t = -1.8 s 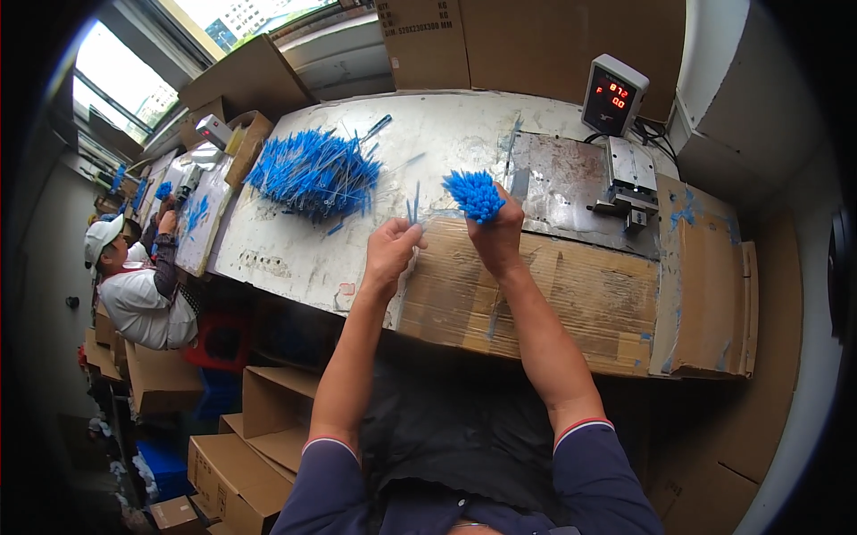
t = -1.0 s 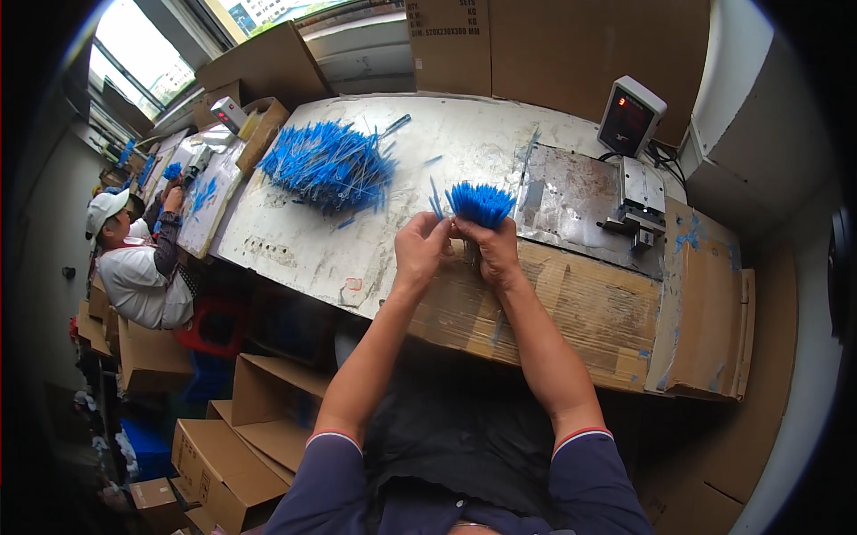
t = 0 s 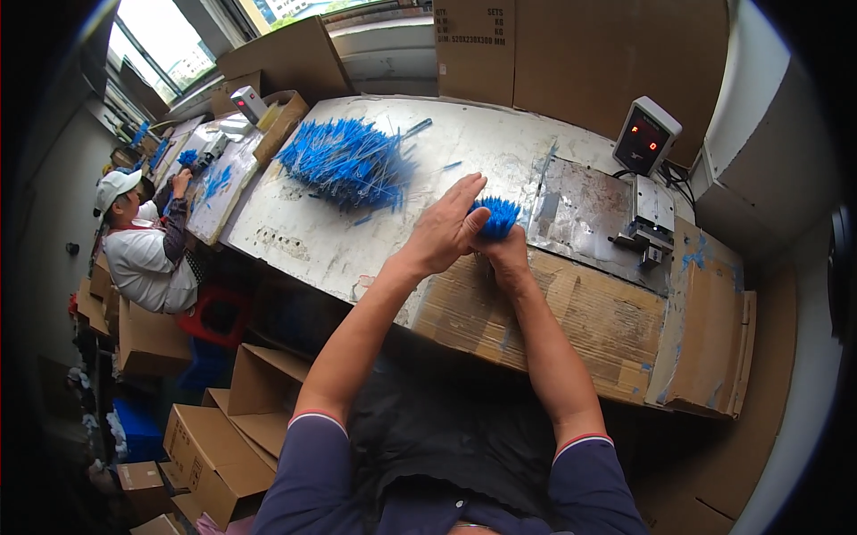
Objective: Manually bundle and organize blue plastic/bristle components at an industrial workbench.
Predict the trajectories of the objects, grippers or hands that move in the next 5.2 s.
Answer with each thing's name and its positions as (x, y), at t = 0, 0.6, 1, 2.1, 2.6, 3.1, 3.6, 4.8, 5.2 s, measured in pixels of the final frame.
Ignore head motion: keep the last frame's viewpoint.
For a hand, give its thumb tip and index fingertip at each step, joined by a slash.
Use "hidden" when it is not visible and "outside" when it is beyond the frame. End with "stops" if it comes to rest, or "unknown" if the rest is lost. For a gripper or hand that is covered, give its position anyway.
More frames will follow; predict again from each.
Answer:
bundle of blue-tipped sticks: (493, 223) (501, 218) (515, 219) (505, 216) (510, 217) (512, 217) (508, 217) (521, 215) (507, 216)
left hand: (486, 211)/(477, 177) (426, 228)/(429, 221) (428, 245)/(430, 238) (404, 204)/(401, 203) (427, 202)/(426, 199) (401, 216)/(402, 212) (439, 218)/(428, 212) (438, 218)/(438, 215) (466, 209)/(466, 199)
right hand: (467, 231)/(470, 226) (479, 225)/(481, 220) (492, 219)/(495, 215) (486, 219)/(487, 217) (489, 219)/(490, 217) (489, 219)/(492, 217) (488, 219)/(489, 217) (498, 215)/(499, 212) (489, 219)/(489, 215)

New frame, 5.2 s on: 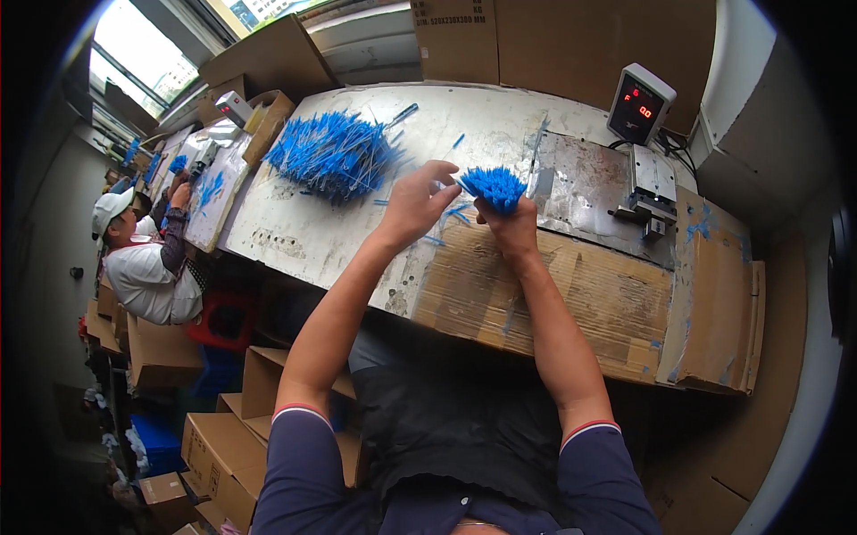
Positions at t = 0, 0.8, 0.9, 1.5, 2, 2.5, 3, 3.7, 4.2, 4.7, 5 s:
bundle of blue-tipped sticks: (497, 195) (499, 196) (495, 197) (480, 202) (504, 190) (500, 196) (485, 202) (477, 208) (482, 207) (472, 212) (465, 220)
left hand: (453, 192)/(452, 182) (452, 184)/(452, 182) (456, 185)/(457, 181) (449, 196)/(447, 192) (406, 216)/(406, 209) (406, 246)/(405, 233) (407, 239)/(411, 237) (417, 228)/(419, 228) (456, 224)/(456, 225) (430, 202)/(435, 196) (430, 208)/(435, 211)
right hand: (479, 200)/(478, 196) (477, 198)/(480, 188) (472, 200)/(474, 190) (463, 216)/(462, 210) (481, 197)/(481, 194) (477, 203)/(479, 202) (465, 214)/(465, 211) (456, 223)/(458, 219) (459, 219)/(462, 208) (453, 230)/(454, 220) (448, 239)/(448, 227)

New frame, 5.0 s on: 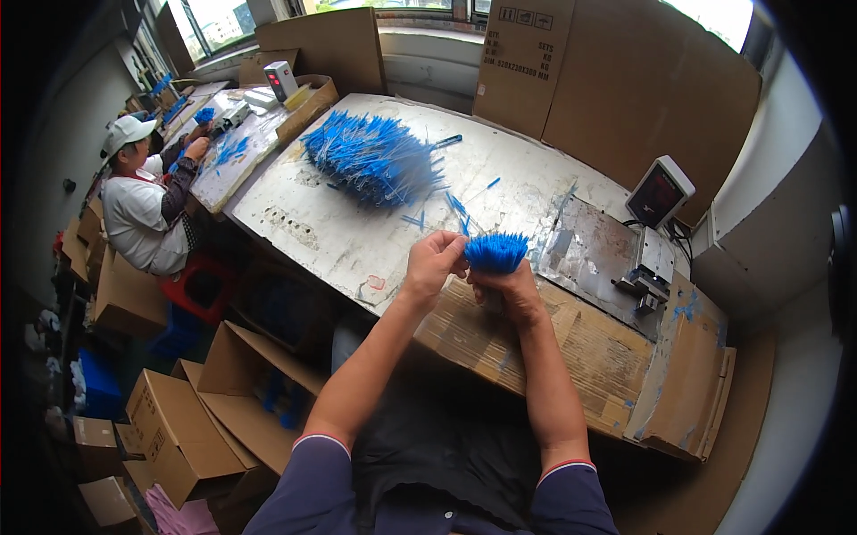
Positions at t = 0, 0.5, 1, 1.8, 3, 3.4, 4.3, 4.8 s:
bundle of blue-tipped sticks: (495, 258) (539, 241) (534, 244) (540, 240) (530, 242) (529, 242) (515, 245) (531, 243)
left hand: (465, 238)/(467, 242) (439, 210)/(439, 205) (442, 208)/(451, 206) (472, 242)/(469, 236) (444, 261)/(438, 253) (434, 261)/(436, 258) (486, 267)/(485, 269) (460, 204)/(454, 201)
right hand: (476, 271)/(478, 260) (522, 243)/(520, 239) (515, 244)/(515, 241) (522, 241)/(522, 239) (513, 243)/(513, 243) (511, 243)/(510, 243) (495, 250)/(500, 245) (513, 243)/(512, 236)

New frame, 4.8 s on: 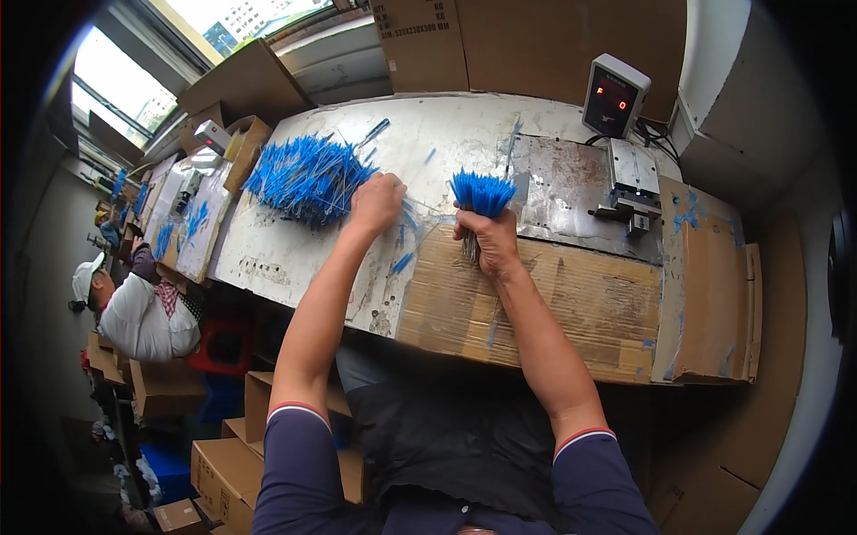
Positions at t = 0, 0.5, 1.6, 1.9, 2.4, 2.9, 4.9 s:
bundle of blue-tipped sticks: (481, 203) (499, 198) (489, 200) (489, 201) (478, 201) stops
left hand: (403, 189)/(397, 188) (445, 215)/(436, 217) (401, 211)/(410, 208) (404, 210)/(415, 205) (434, 209)/(445, 206) (383, 216)/(383, 211) (403, 228)/(400, 217)
right hand: (460, 212)/(459, 204) (475, 200)/(475, 194) (466, 206)/(468, 202) (466, 207)/(468, 202) (454, 211)/(456, 206) (458, 213)/(461, 203) (460, 206)/(458, 192)

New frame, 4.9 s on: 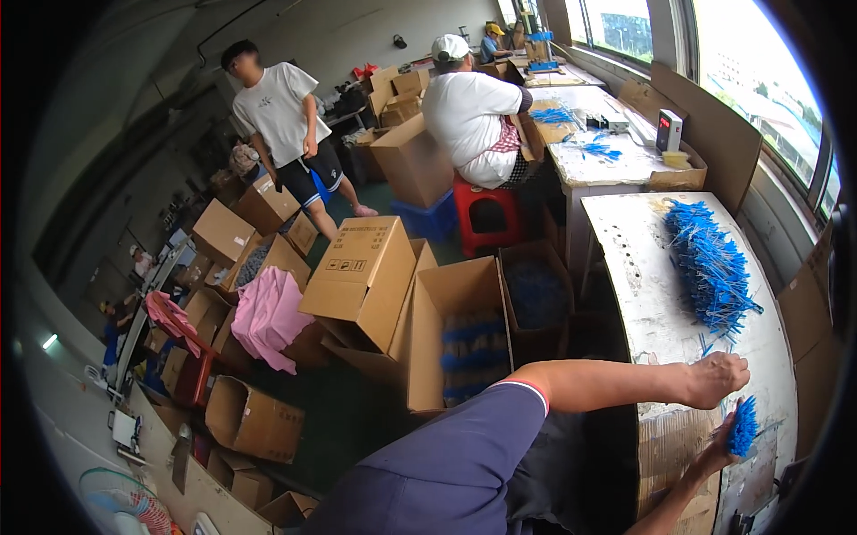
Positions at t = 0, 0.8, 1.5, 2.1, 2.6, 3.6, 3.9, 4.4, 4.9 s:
bundle of blue-tipped sticks: (739, 428) (750, 452) (745, 442) (740, 438) stops
left hand: (723, 390)/(731, 384) (707, 365)/(706, 361) (722, 363)/(715, 356) (729, 418)/(726, 414) (706, 364)/(711, 362) (695, 400)/(700, 393) (703, 401)/(707, 398) (724, 381)/(734, 380) (740, 412)/(737, 415)
right hand: (732, 417)/(740, 409) (747, 434)/(748, 435) (740, 429)/(740, 430) (733, 425)/(738, 421) (735, 422)/(736, 423) (735, 425)/(736, 425) (728, 417)/(732, 415) (732, 423)/(733, 423) (734, 423)/(739, 419)

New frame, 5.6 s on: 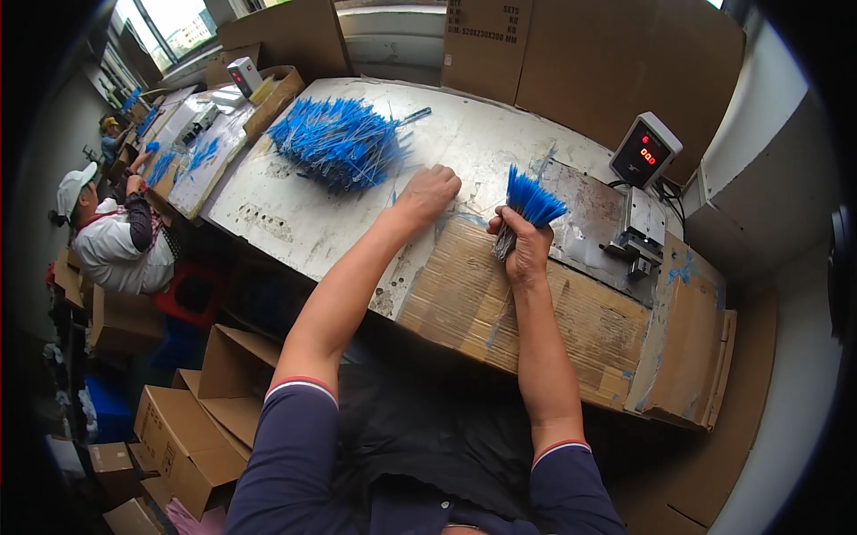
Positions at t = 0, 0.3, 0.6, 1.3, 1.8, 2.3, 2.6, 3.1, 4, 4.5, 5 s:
bundle of blue-tipped sticks: (529, 209) (526, 200) (517, 213) (566, 239) (539, 247) (526, 249) (532, 241) (553, 225) (619, 204) (623, 250) (493, 368)
left hand: (447, 191)/(452, 189) (486, 206)/(485, 205) (491, 206)/(482, 182) (541, 256)/(523, 240) (479, 228)/(483, 214) (414, 223)/(421, 228) (417, 223)/(424, 228) (420, 219)/(428, 223) (415, 227)/(422, 231) (417, 228)/(422, 232) (423, 230)/(426, 234)
right hand: (503, 209)/(506, 203) (505, 206)/(507, 196) (492, 224)/(495, 204) (532, 244)/(536, 230) (508, 267)/(512, 256) (545, 233)/(543, 231) (542, 220)/(543, 220) (550, 236)/(547, 228) (598, 231)/(598, 224) (599, 250)/(589, 252) (490, 366)/(482, 364)

